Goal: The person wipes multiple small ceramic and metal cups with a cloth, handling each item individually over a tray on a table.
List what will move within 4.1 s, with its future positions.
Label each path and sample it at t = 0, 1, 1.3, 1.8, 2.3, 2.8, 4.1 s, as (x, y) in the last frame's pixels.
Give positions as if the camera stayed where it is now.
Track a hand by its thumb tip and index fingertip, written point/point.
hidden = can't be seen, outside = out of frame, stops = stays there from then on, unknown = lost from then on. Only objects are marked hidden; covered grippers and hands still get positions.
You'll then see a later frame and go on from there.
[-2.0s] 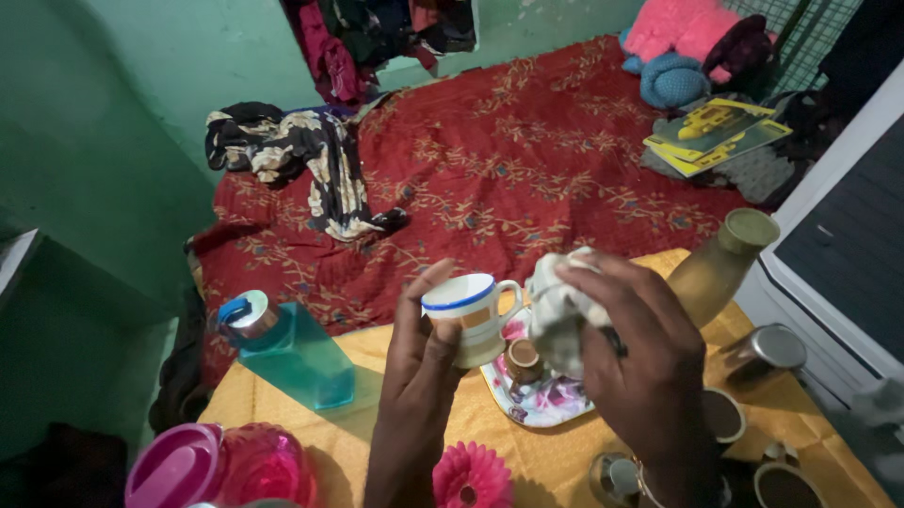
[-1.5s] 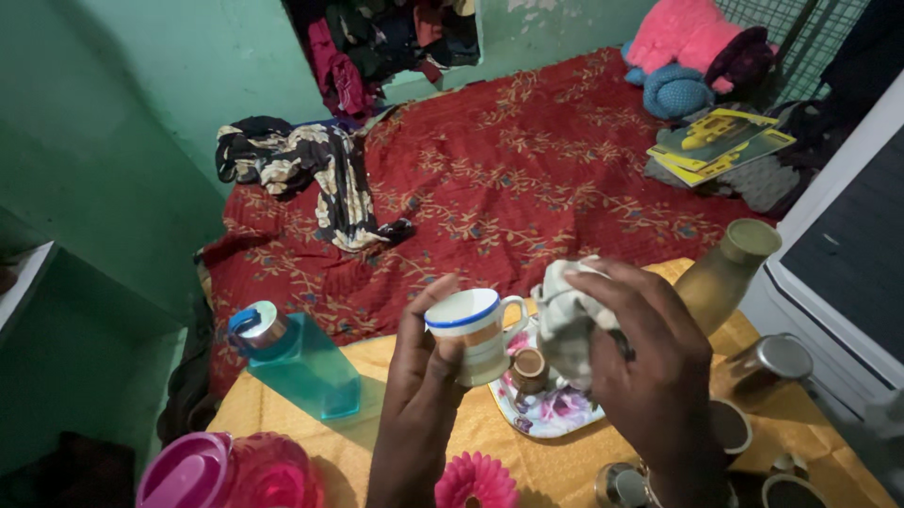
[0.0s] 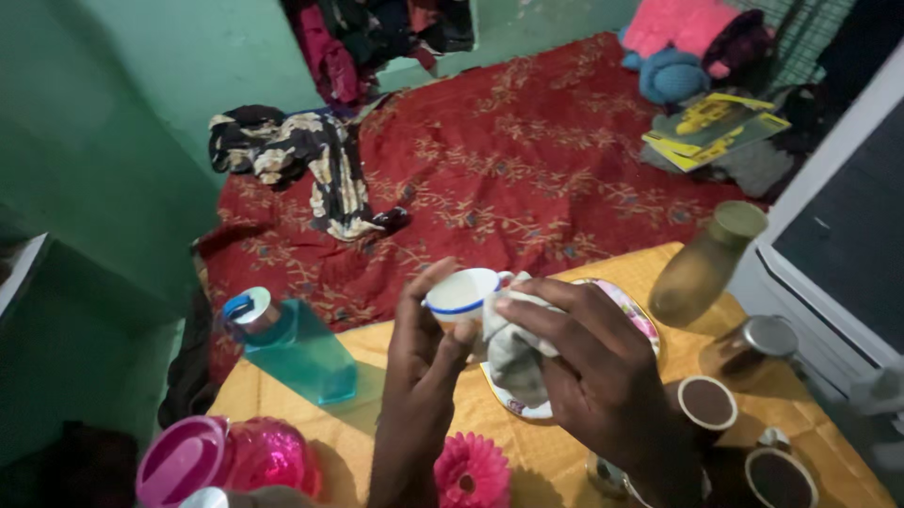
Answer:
striped ceramic cup with blue rim: (463, 308) (435, 299) (439, 303) (441, 310) (445, 315) (448, 315) (456, 320)
pale striped cloth: (517, 343) (484, 338) (549, 297) (513, 341) (521, 311) (524, 306) (542, 303)
left hand: (469, 324)/(451, 270) (453, 317)/(415, 262) (451, 315)/(414, 262) (437, 311)/(423, 260) (447, 317)/(425, 264) (462, 330)/(429, 268) (474, 336)/(438, 270)
right hand: (548, 345)/(510, 304) (473, 377)/(476, 283) (544, 329)/(563, 255) (516, 377)/(503, 300) (536, 339)/(514, 266) (536, 330)/(526, 280) (554, 321)/(539, 272)

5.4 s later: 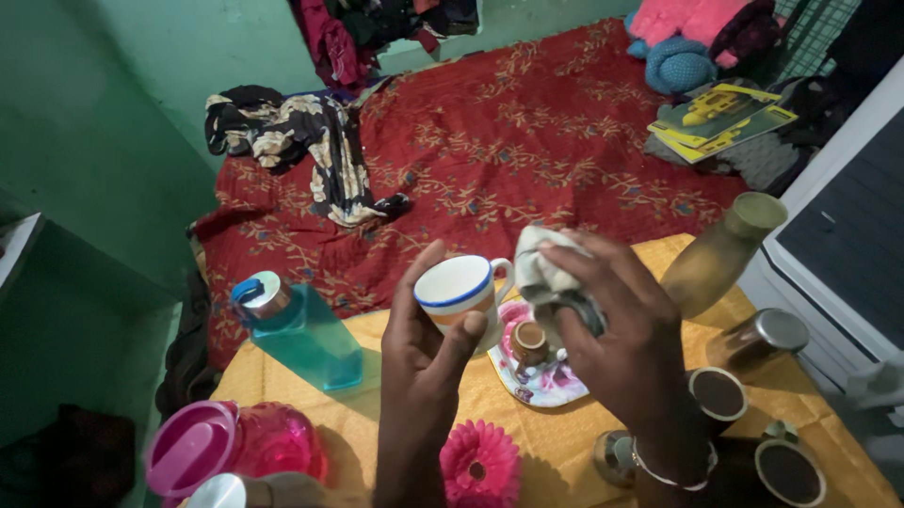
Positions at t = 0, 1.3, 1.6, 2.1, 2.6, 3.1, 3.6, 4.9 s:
striped ceramic cup with blue rim: (459, 302) (460, 329) (468, 335) (471, 341) (466, 339) (503, 333) (506, 316) (505, 312)
pale striped cloth: (554, 279) (525, 345) (531, 340) (548, 360) (506, 343) (575, 352) (584, 348) (583, 341)
left hand: (478, 315)/(444, 251) (443, 313)/(431, 291) (425, 306)/(446, 298) (476, 375)/(434, 312) (427, 301)/(441, 319) (523, 369)/(478, 294) (487, 340)/(462, 275) (486, 344)/(458, 277)
right hand: (565, 299)/(550, 245) (541, 371)/(506, 323) (519, 369)/(523, 314) (521, 373)/(520, 317) (504, 377)/(491, 339) (542, 356)/(558, 297) (543, 354)/(575, 299) (538, 354)/(569, 315)

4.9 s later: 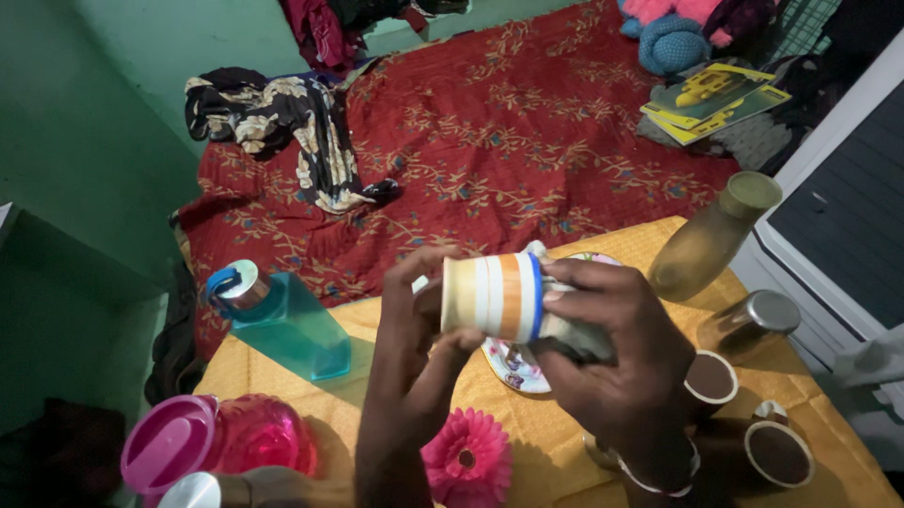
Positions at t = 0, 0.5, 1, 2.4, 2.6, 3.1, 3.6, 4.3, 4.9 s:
striped ceramic cup with blue rim: (493, 296) (484, 305) (493, 311) (419, 264) (401, 266) (446, 286) (447, 303) (456, 358) (457, 368)
pale striped cloth: (572, 325) (568, 331) (582, 332) (581, 277) (525, 304) (551, 288) (601, 276) (630, 271) (626, 274)
left hand: (473, 330)/(444, 261) (470, 327)/(444, 264) (490, 356)/(445, 281) (441, 298)/(380, 261) (422, 295)/(365, 255) (487, 324)/(440, 245) (467, 319)/(419, 273) (453, 361)/(440, 334) (451, 368)/(440, 342)
right hand: (527, 339)/(558, 298) (519, 352)/(553, 302) (533, 349)/(562, 299) (570, 295)/(627, 255) (531, 334)/(546, 281) (546, 316)/(578, 262) (594, 292)/(638, 249) (624, 278)/(666, 240) (614, 287)/(660, 249)

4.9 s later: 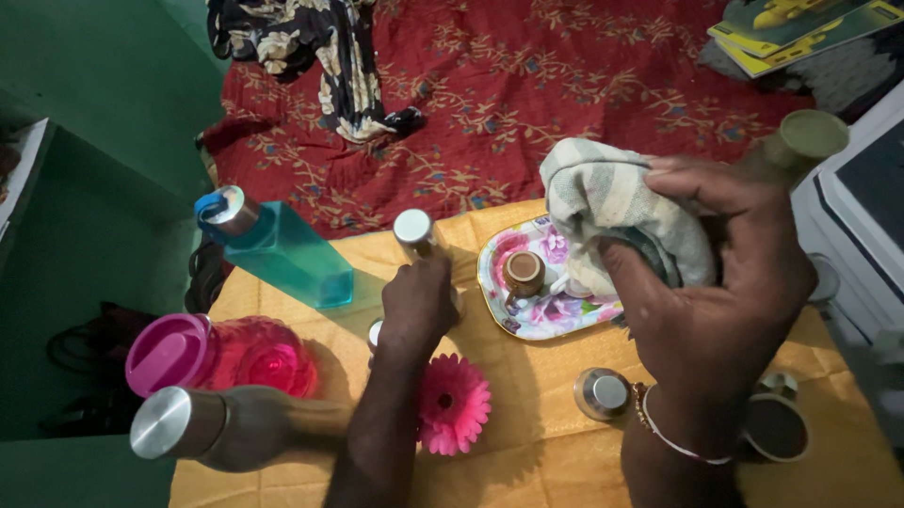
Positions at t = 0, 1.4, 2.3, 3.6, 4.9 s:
striped ceramic cup with blue rim: (455, 302) (403, 295) stops
pale striped cloth: (621, 217) (554, 228) (552, 186) (510, 222) (539, 203)
small steel cup with handle: (379, 337) (444, 196) (402, 202) (391, 209) (429, 219)
left hand: (448, 301)/(441, 274) (439, 191)/(439, 142) (459, 238)/(420, 160) (467, 252)/(414, 158) (479, 267)/(430, 170)
right hand: (608, 232)/(665, 190) (543, 242)/(578, 187) (560, 205)/(558, 143) (521, 260)/(514, 199) (555, 231)/(548, 162)

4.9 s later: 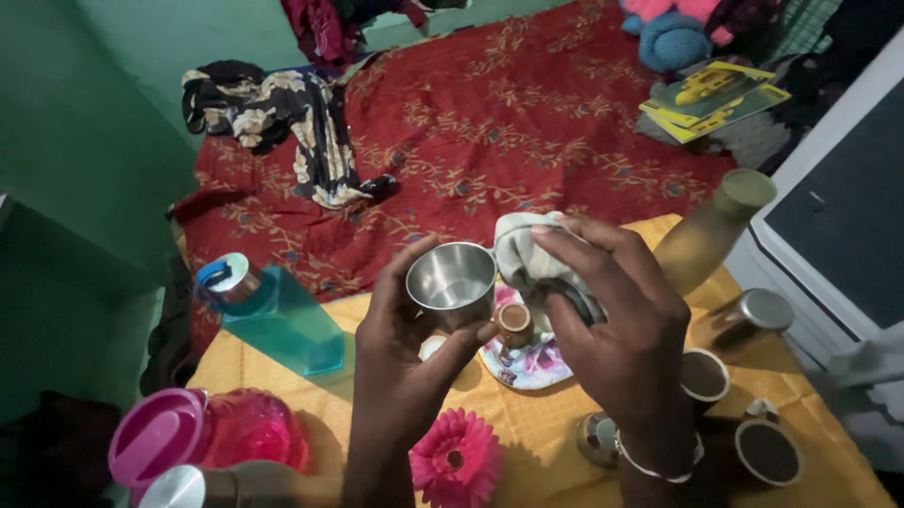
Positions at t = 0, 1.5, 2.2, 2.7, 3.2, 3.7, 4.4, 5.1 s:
pale striped cloth: (540, 264) (539, 270) (527, 289) (539, 271) (549, 275) (514, 337) (525, 304) (549, 325)
small steel cup with handle: (453, 285) (449, 280) (440, 286) (443, 283) (470, 288) (461, 297) (465, 295) (472, 300)
left hand: (488, 326)/(433, 240) (484, 324)/(426, 238) (477, 330)/(430, 239) (482, 326)/(425, 240) (490, 326)/(454, 238) (454, 289)/(451, 262) (482, 322)/(461, 260) (494, 336)/(460, 260)
right hand: (555, 287)/(547, 229) (548, 288)/(546, 231) (529, 314)/(529, 251) (547, 280)/(538, 225) (549, 288)/(546, 233) (522, 352)/(486, 295) (525, 333)/(498, 286) (532, 334)/(513, 281)

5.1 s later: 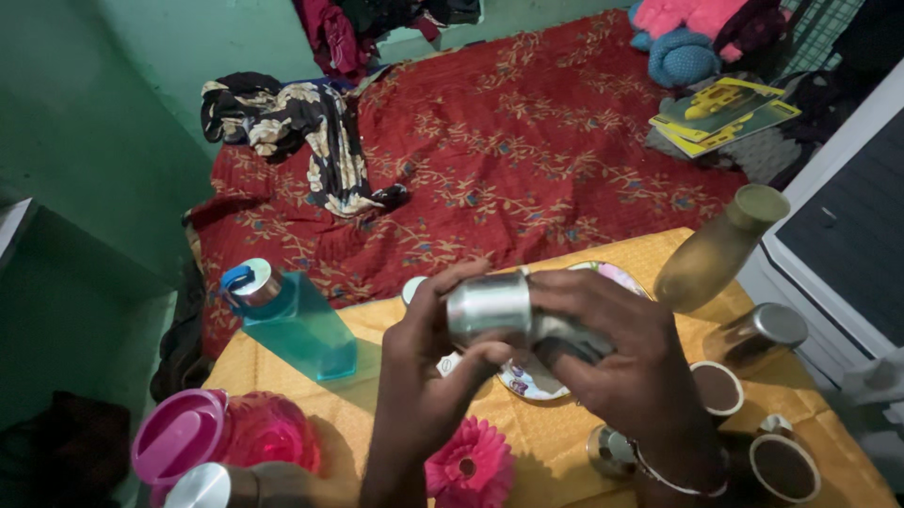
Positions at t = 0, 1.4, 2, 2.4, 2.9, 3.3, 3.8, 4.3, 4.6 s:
pale striped cloth: (565, 337) (546, 329) (573, 328) (546, 344) (535, 349) (589, 356) (565, 351) (568, 335) (575, 340)
small steel cup with handle: (489, 310) (489, 306) (507, 316) (488, 321) (481, 332) (524, 344) (496, 332) (506, 321) (507, 324)
left hand: (510, 347)/(477, 271) (502, 317)/(492, 295) (517, 365)/(498, 273) (499, 335)/(488, 283) (488, 320)/(481, 332) (520, 392)/(518, 304) (503, 345)/(490, 298) (509, 365)/(501, 291) (520, 366)/(498, 286)
right hand: (547, 346)/(531, 293) (499, 341)/(532, 246) (541, 348)/(552, 230) (513, 354)/(509, 273) (509, 364)/(499, 285) (556, 374)/(551, 242) (532, 371)/(530, 254) (537, 353)/(531, 242) (543, 359)/(542, 246)

